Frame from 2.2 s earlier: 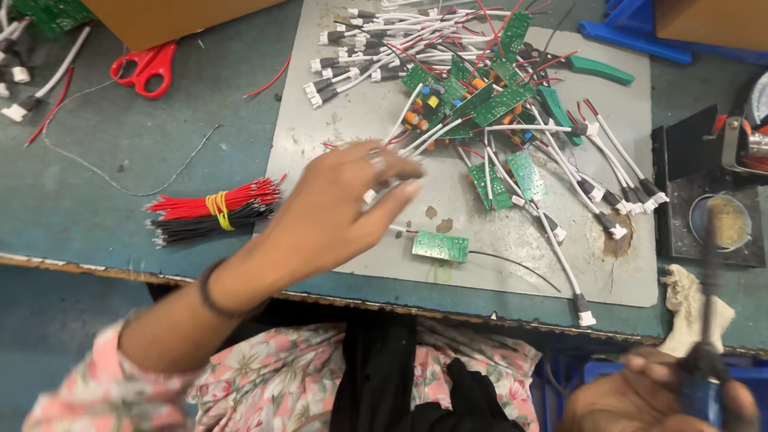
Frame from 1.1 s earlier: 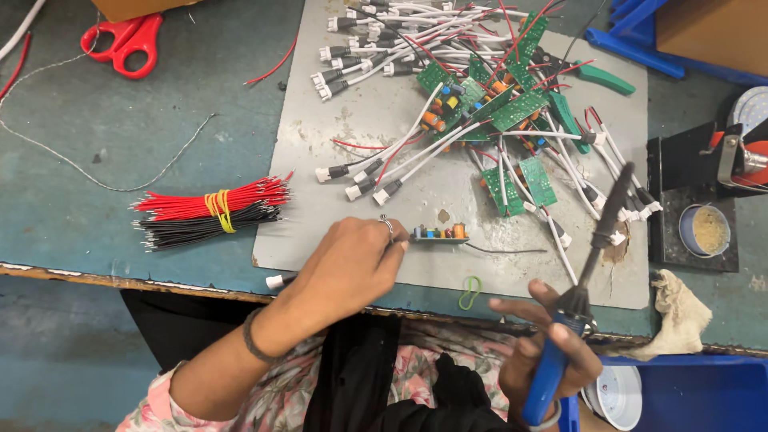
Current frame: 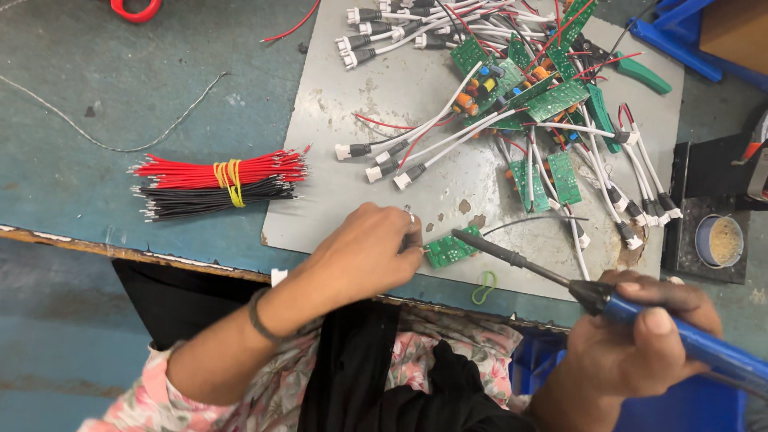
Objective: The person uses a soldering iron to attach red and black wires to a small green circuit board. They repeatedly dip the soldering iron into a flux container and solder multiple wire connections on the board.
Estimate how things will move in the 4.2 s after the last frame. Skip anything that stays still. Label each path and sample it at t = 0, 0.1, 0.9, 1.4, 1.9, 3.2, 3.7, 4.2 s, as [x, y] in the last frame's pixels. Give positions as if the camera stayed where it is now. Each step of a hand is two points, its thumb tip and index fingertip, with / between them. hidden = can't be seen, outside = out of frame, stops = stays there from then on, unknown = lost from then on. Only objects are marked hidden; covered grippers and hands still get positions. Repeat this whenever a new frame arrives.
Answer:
blue soldering iron: [612, 302] [614, 298] [619, 300] [611, 289] [608, 288] [643, 291] [501, 232] [501, 228]
small green circuit board with white cable and black wire: [451, 247] [456, 249] [469, 252] stops
left hand: [414, 250]/[414, 246] [415, 249]/[413, 253] [438, 256]/[429, 262] [437, 258]/[430, 261] [438, 257]/[430, 261] [437, 258]/[431, 261] [436, 261]/[429, 259] [439, 252]/[432, 245]
right hand: [658, 319]/[650, 301] [659, 311]/[651, 300] [644, 296]/[629, 288] [628, 282]/[611, 275] [624, 281]/[611, 274] [681, 292]/[673, 281] [462, 283]/[488, 244] [459, 273]/[488, 242]

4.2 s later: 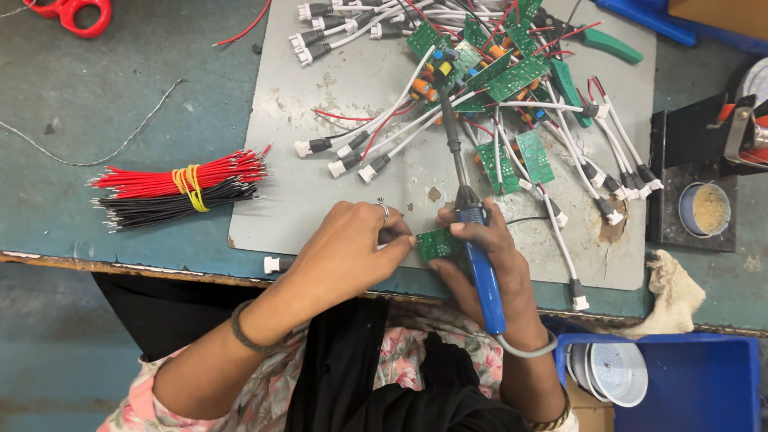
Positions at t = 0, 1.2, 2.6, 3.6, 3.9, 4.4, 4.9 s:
blue soldering iron: [470, 216] [581, 272] [579, 267] [567, 261] [569, 265] [552, 242] [457, 229]
small green circuit board with white cable and black wire: [438, 245] [436, 247] [434, 250] [433, 250] [432, 251] [433, 251] [429, 261]
left hand: [410, 244]/[404, 238] [398, 245]/[397, 243] [394, 247]/[394, 247] [393, 247]/[393, 246] [391, 247]/[392, 247] [391, 250]/[392, 250] [397, 261]/[398, 255]
right hand: [433, 264]/[456, 230] [593, 262]/[585, 262] [594, 257]/[582, 258] [567, 246]/[563, 248] [572, 253]/[568, 253] [554, 264]/[553, 228] [423, 272]/[441, 233]

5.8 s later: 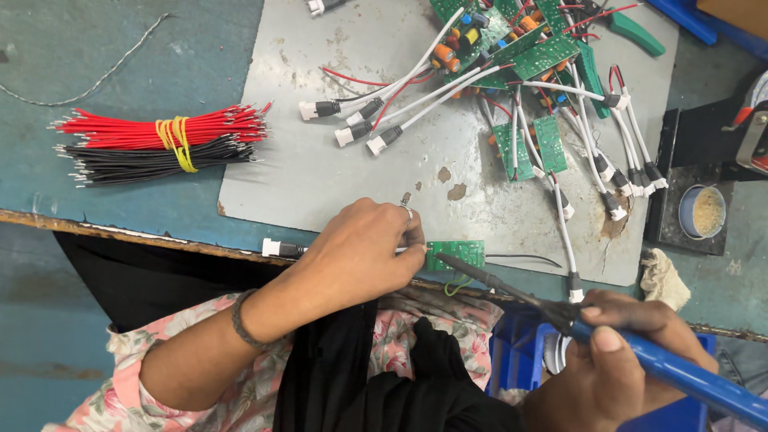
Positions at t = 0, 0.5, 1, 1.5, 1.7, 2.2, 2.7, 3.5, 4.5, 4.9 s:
blue soldering iron: [594, 332] [588, 313] [587, 309] [600, 316] [589, 315] [582, 314] [612, 315] [763, 309] [732, 316] [609, 298]
small green circuit board with white cable and black wire: [455, 254] [451, 256] [452, 254] [453, 255] [452, 255] [450, 255] [446, 257] [461, 241] [455, 238] [454, 248]
left hand: [414, 249]/[411, 246] [410, 250]/[408, 249] [412, 249]/[409, 249] [417, 250]/[407, 253] [415, 250]/[406, 253] [415, 249]/[399, 256] [415, 249]/[400, 255] [428, 238]/[419, 233] [421, 236]/[414, 232] [418, 240]/[413, 240]
right hand: [604, 327]/[619, 323] [599, 304]/[589, 294] [595, 303]/[587, 292] [615, 310]/[605, 300] [597, 310]/[593, 299] [582, 303]/[587, 293] [639, 309]/[651, 298] outside [756, 338]/[759, 324] [628, 310]/[637, 302]

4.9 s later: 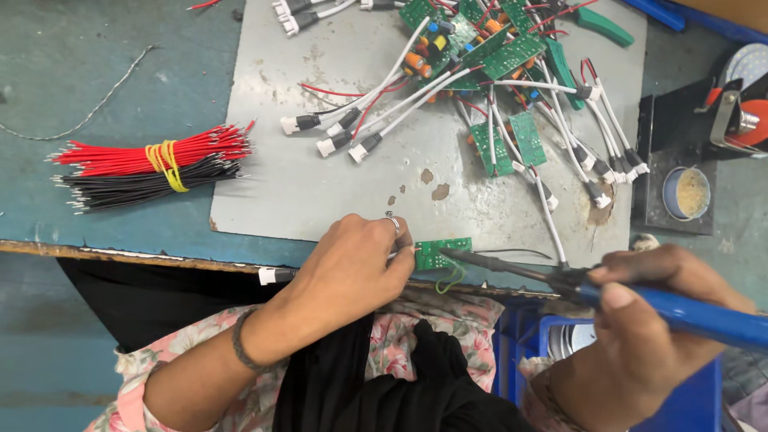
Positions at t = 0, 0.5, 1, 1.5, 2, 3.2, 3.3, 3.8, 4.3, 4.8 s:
blue soldering iron: [600, 294] [569, 279] [586, 280] [580, 285] [579, 285] [632, 283] [634, 276] [548, 243] [519, 292] [540, 291]
small green circuit board with white cable and black wire: [443, 253] [441, 256] [440, 256] [441, 256] [441, 257] [439, 255] [441, 255] [447, 250] [413, 247] [401, 268]
left hand: [406, 248]/[402, 248] [403, 249]/[394, 253] [405, 249]/[391, 254] [405, 248]/[391, 254] [405, 247]/[391, 253] [404, 246]/[391, 252] [405, 245]/[391, 251] [404, 250]/[398, 232] [458, 306]/[450, 289] [379, 323]/[379, 307]
right hand: [620, 305]/[627, 295] [569, 273]/[562, 263] [600, 272]/[599, 258] [587, 279]/[581, 272] [588, 279]/[586, 268] [677, 286]/[682, 273] [680, 286]/[684, 266] [509, 270]/[535, 246] [462, 299]/[506, 298] [441, 306]/[524, 303]

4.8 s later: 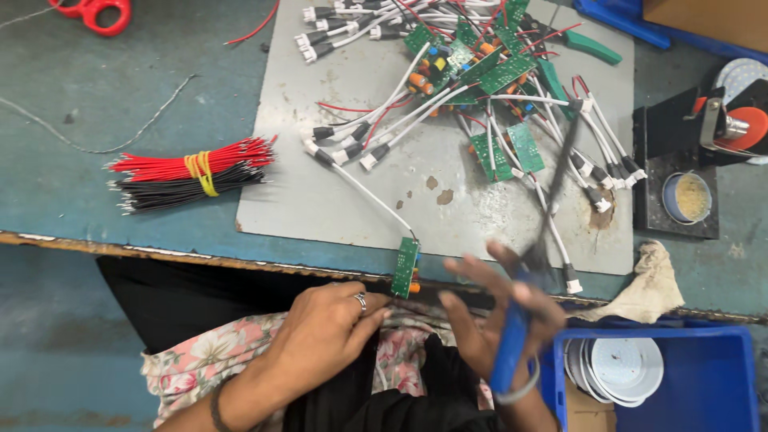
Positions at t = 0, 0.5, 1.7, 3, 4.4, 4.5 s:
blue soldering iron: [528, 276] [517, 224] [604, 237] [562, 261] [596, 264] [595, 259]
small green circuit board with white cable and black wire: [406, 266] [404, 270] [438, 225] [428, 221] stops
left hand: [385, 316]/[385, 303] [370, 303]/[370, 291] [400, 225]/[399, 223] [394, 228]/[389, 230] [397, 225]/[394, 222] [397, 224]/[394, 222]
right hand: [440, 296]/[512, 284] [434, 220]/[509, 197] [581, 259]/[617, 236] [565, 249]/[558, 248] [624, 271]/[613, 258] [619, 264]/[613, 245]

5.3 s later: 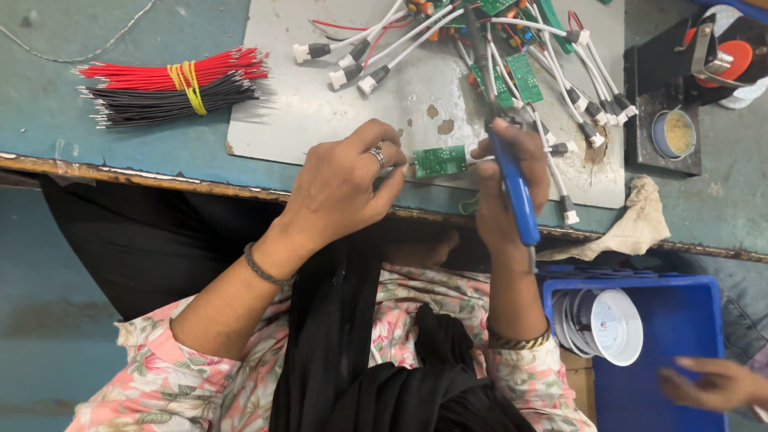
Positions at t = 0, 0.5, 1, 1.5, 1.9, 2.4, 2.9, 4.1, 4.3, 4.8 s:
blue soldering iron: [502, 138] [494, 135] [499, 148] [495, 144] [501, 151] [547, 128] [570, 147] [515, 126] stops
small green circuit board with white cable and black wire: [439, 161] [430, 176] [419, 170] [420, 168] [401, 147] [412, 145] stops
left hand: [401, 171]/[397, 166] [404, 187]/[392, 190] [393, 175]/[382, 181] [392, 174]/[380, 178] [372, 154]/[363, 160] [379, 158]/[370, 164] [388, 161]/[382, 150] [125, 49]/[118, 27] [154, 40]/[152, 26] [179, 63]/[181, 52]
right hand: [478, 164]/[500, 129] [465, 156]/[486, 121] [471, 170]/[492, 136] [471, 170]/[492, 142] [470, 170]/[490, 152] [497, 158]/[532, 135] [510, 170]/[559, 154] [469, 161]/[501, 146] stops

